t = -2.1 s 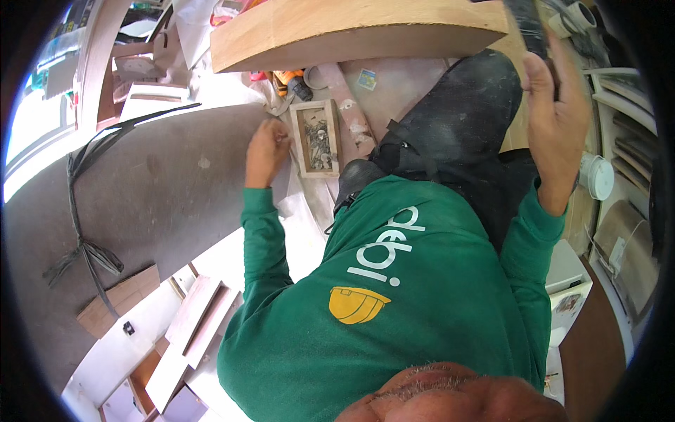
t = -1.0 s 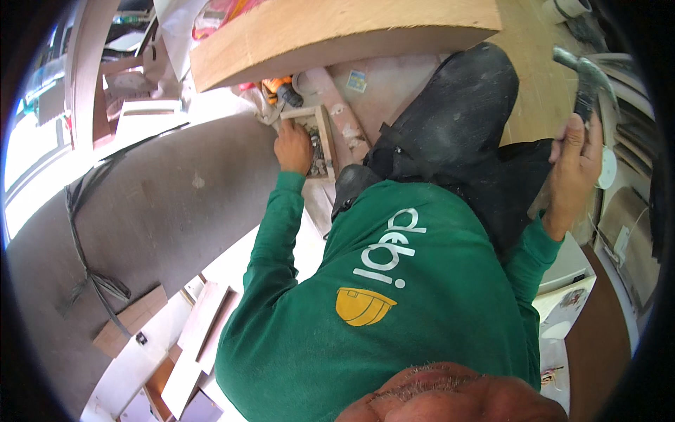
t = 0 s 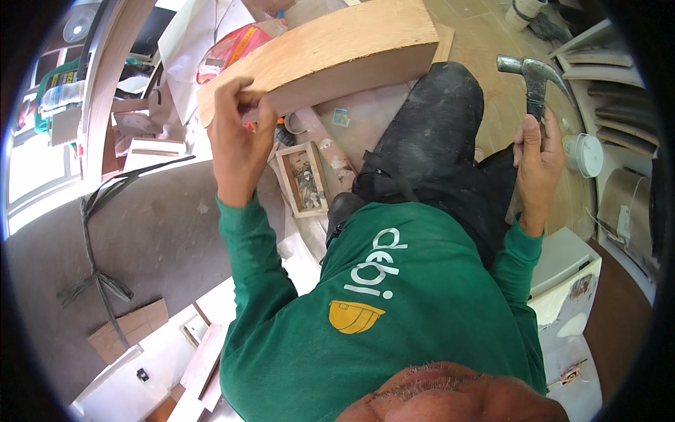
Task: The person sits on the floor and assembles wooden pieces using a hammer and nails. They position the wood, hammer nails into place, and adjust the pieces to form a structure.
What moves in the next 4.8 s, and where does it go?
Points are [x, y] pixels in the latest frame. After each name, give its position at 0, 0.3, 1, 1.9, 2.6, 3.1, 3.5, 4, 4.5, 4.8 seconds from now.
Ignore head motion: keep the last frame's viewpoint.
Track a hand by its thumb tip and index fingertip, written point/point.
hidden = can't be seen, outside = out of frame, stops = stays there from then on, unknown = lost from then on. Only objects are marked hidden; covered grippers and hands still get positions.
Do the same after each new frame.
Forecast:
claw hammer with wooden handle: [535, 114] [541, 135] [517, 127] [511, 121] [493, 116] [469, 89] [403, 54] [376, 44] [370, 60] [379, 51]
small metal nail: hidden [294, 58] [326, 56] [327, 58] [326, 58] [330, 57] [331, 58] [334, 57] [332, 61] hidden
left hand: [265, 99]/[252, 83] [316, 58]/[306, 39] [321, 55]/[322, 51] [321, 60]/[325, 54] [319, 58]/[323, 53] [321, 60]/[324, 54] [321, 63]/[326, 57] [327, 63]/[327, 55] [327, 68]/[326, 59] [329, 74]/[298, 25]
right hand: [530, 115]/[530, 96] [536, 136]/[538, 117] [509, 129]/[515, 107] [502, 123]/[512, 100] [483, 129]/[491, 107] [460, 109]/[472, 76] [412, 80]/[386, 17] [387, 75]/[354, 21] [391, 86]/[365, 37] [393, 81]/[367, 29]

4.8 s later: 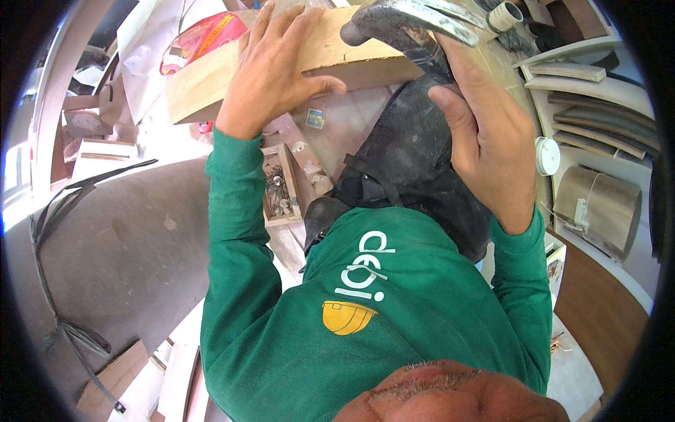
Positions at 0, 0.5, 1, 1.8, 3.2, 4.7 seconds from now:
claw hammer with wooden handle: [435, 61] [441, 50] [392, 71] [395, 68] [521, 143] [516, 146]
left hand: [336, 71]/[316, 13] [335, 70]/[321, 13] [339, 71]/[329, 10] [339, 70]/[327, 11] [262, 178]/[261, 174] [270, 184]/[268, 181]
right hand: [438, 93]/[433, 38] [427, 83]/[425, 21] [412, 99]/[402, 50] [414, 98]/[398, 47] [515, 145]/[508, 151] [513, 148]/[509, 154]

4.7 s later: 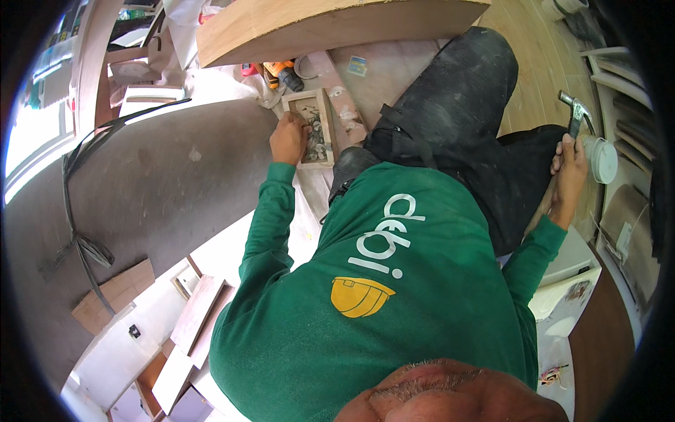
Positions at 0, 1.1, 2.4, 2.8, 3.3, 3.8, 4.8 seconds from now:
claw hammer with wooden handle: [572, 133] [596, 142] [548, 69] [515, 48] outside [274, 8] [291, 17]
small metal nail: hidden [238, 58] [260, 21] [260, 20] [271, 22] [263, 28] hidden
left hand: [308, 128]/[307, 125] [239, 64]/[237, 53] [273, 31]/[272, 23] [275, 28]/[273, 22] [276, 29]/[273, 23] [278, 29]/[275, 23] [280, 33]/[263, 23]
right hand: [568, 133]/[563, 140] [600, 125]/[601, 102] [539, 75]/[534, 50] [503, 68]/[500, 28] [382, 37]/outside [354, 31]/outside [363, 46]/[285, 4]

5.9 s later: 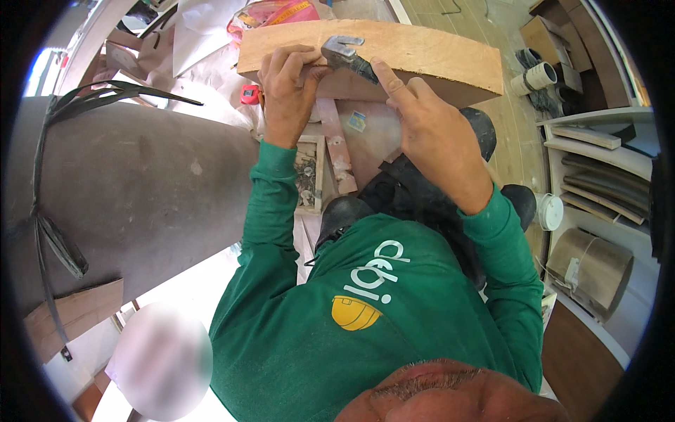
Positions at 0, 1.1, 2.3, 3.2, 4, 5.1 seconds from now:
claw hammer with wooden handle: [369, 72] [536, 167] [530, 224] [531, 226] [528, 228] [526, 230]
curved plywood panel assembly: [369, 63] [375, 62] [361, 37] [330, 11] outside outside
left hand: [325, 71]/[317, 57] [368, 24]/[367, 4] outside outside outside outside
right hand: [406, 114]/[382, 59] [531, 173]/[540, 156] [539, 214]/[537, 204] [539, 219]/[537, 205] [537, 224]/[536, 212] [535, 224]/[535, 211]

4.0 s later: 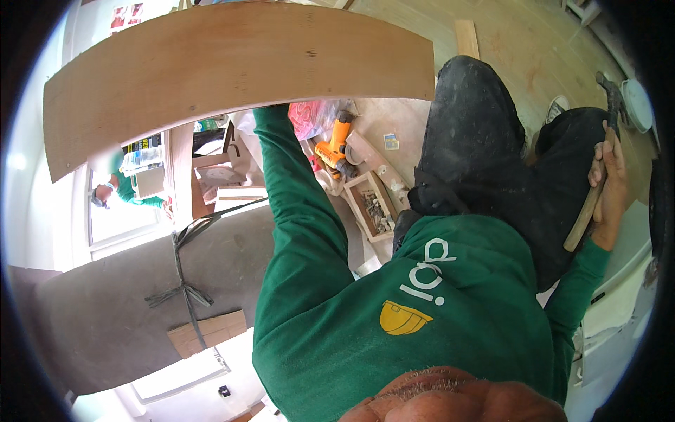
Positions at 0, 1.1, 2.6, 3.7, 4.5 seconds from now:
curved plywood panel assembly: [243, 63] [255, 110] [345, 12] [482, 111] [482, 103]
left hand: [224, 59]/[257, 48] [226, 68]/[265, 58] [268, 17]/[274, 33] [478, 126]/[476, 70] [467, 63]/[461, 28]
right hand: [607, 142]/[604, 123] [606, 144]/[603, 124] [608, 139]/[604, 120] [605, 128]/[596, 113] [603, 128]/[594, 112]

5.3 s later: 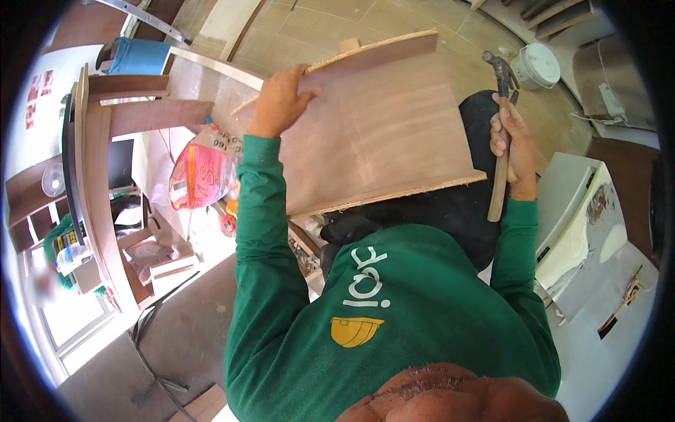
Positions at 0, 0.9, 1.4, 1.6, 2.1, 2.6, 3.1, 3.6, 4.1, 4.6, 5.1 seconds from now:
claw hammer with wooden handle: [503, 127] [505, 128] [512, 134] [510, 132] [515, 118] [453, 171] [429, 188] [550, 98] [536, 114] [522, 86] [516, 84]
curved plywood panel assembly: [364, 132] [372, 129] [372, 129] [372, 129] [372, 129] [372, 129] [358, 136] outside [443, 46] [436, 36] [436, 36]
left hand: [318, 87]/[305, 64] [341, 132]/[348, 94] [312, 91]/[294, 58] [201, 163]/[188, 152] [262, 236]/[251, 232] [241, 230]/[229, 225] [276, 174]/[276, 162] outside [422, 41]/[421, 27] [355, 90]/[328, 90] [347, 89]/[336, 86]
right hand: [506, 110]/[494, 97] [506, 111]/[495, 98] [513, 110]/[504, 98] [510, 106]/[504, 93] [496, 127]/[501, 102] [440, 187]/[444, 156] [420, 202]/[420, 173] [540, 78]/[546, 76] [533, 87]/[534, 91] [518, 69]/[516, 70] [514, 67]/[511, 68]

